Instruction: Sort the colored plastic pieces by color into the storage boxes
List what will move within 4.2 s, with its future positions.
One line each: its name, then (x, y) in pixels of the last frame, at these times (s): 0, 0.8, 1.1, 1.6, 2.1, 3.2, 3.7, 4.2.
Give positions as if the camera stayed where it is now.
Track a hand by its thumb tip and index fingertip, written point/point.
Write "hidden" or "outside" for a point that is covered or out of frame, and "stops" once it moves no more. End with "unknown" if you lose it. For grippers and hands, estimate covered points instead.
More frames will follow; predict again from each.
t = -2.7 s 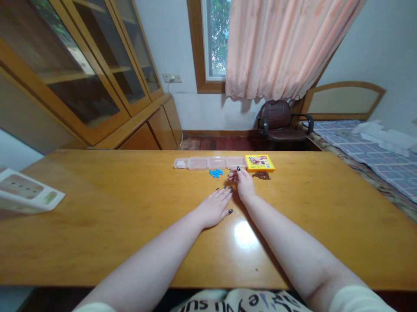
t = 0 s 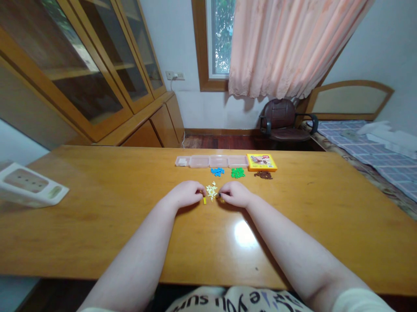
right hand: (222, 197)/(225, 202) (220, 200)/(219, 204) (219, 203)/(212, 204) (219, 201)/(212, 202) (219, 197)/(213, 197) (218, 199)/(212, 198) (219, 197)/(213, 196) (219, 193)/(222, 199)

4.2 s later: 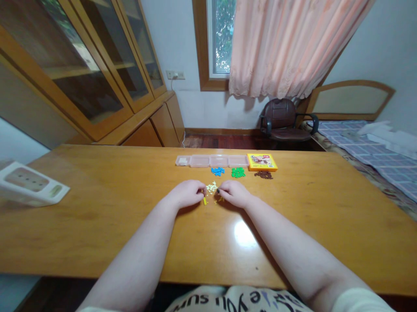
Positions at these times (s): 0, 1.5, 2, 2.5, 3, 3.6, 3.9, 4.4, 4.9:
bunch of yellow plastic pieces: (205, 201) hidden hidden hidden (200, 205) (192, 202) (187, 190) (181, 174) (181, 173)
left hand: (200, 195)/(206, 196) (227, 222)/(224, 199) (218, 225)/(217, 200) (206, 233)/(209, 207) (200, 244)/(204, 216) (195, 233)/(196, 207) (187, 197)/(183, 181) (184, 193)/(178, 178) (193, 199)/(190, 181)
right hand: (219, 193)/(222, 199) (227, 182)/(224, 188) (225, 184)/(223, 190) (225, 184)/(222, 190) (224, 185)/(222, 191) (223, 184)/(222, 190) (223, 184)/(222, 191) (223, 184)/(222, 190) (226, 184)/(227, 190)

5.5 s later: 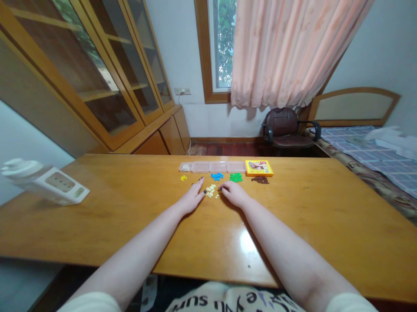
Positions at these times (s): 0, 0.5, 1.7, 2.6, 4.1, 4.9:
small clear hinged plastic box: (186, 167) (186, 167) (186, 167) (186, 167) (186, 167) (186, 180)
bunch of yellow plastic pieces: (184, 178) (183, 178) (183, 178) (183, 178) hidden (187, 187)
bunch of cream plastic pieces: (211, 191) (211, 191) hidden (201, 178) stops
left hand: (204, 192)/(204, 179) (182, 182)/(182, 174) (219, 201)/(217, 183) (211, 194)/(204, 179) (189, 173)/(190, 165) (189, 193)/(188, 179)

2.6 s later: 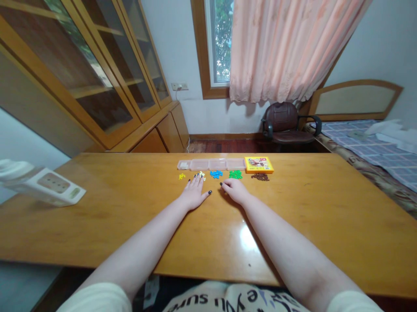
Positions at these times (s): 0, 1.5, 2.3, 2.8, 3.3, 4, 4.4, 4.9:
small clear hinged plastic box: (184, 165) (184, 165) (184, 178) (200, 186) (226, 189) stops
bunch of yellow plastic pieces: (182, 177) hidden (186, 185) (205, 195) (227, 206) stops
left hand: (211, 192)/(204, 177) (188, 172)/(188, 163) (188, 191)/(187, 178) (207, 203)/(203, 185) (237, 210)/(229, 189) (229, 214)/(218, 196) (245, 217)/(232, 194) (221, 193)/(216, 172)
right hand: (222, 185)/(223, 192) (221, 185)/(224, 193) (222, 185)/(224, 192) (224, 183)/(224, 190) (233, 176)/(230, 180) (229, 193)/(225, 183) (231, 193)/(227, 184) (230, 193)/(229, 179)

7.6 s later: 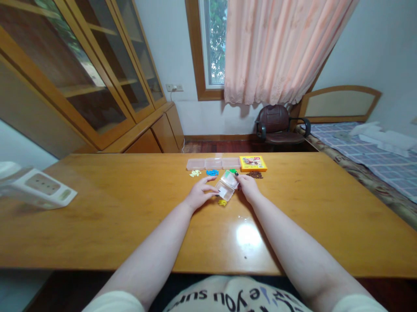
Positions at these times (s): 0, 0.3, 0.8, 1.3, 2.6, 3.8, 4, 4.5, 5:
left hand: (218, 193)/(219, 192) (216, 189)/(217, 187) (216, 193)/(218, 186) (213, 194)/(215, 190) (216, 203)/(218, 204) (216, 202)/(215, 203) (217, 201)/(217, 202) (218, 199)/(219, 200) (219, 203)/(218, 204)
right hand: (236, 175)/(236, 183) (234, 177)/(233, 177) (231, 186)/(228, 183) (229, 186)/(228, 185) (228, 203)/(225, 201) (228, 194)/(227, 193) (229, 198)/(228, 198) (229, 205)/(225, 203) (229, 203)/(227, 204)

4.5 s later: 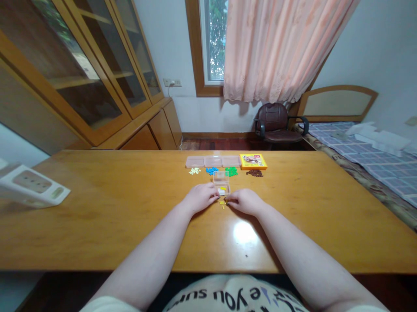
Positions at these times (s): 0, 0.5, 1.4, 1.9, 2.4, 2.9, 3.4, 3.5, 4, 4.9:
bunch of yellow plastic pieces: (222, 203) (223, 202) (223, 203) (223, 203) (224, 202) (224, 194) stops
left hand: (218, 197)/(219, 198) (219, 201)/(218, 202) (216, 191)/(218, 191) (220, 202)/(219, 202) (220, 202)/(218, 203) (218, 195)/(218, 195) (217, 195)/(216, 196) (217, 195)/(216, 196) (217, 195)/(216, 196) (222, 208)/(224, 208)

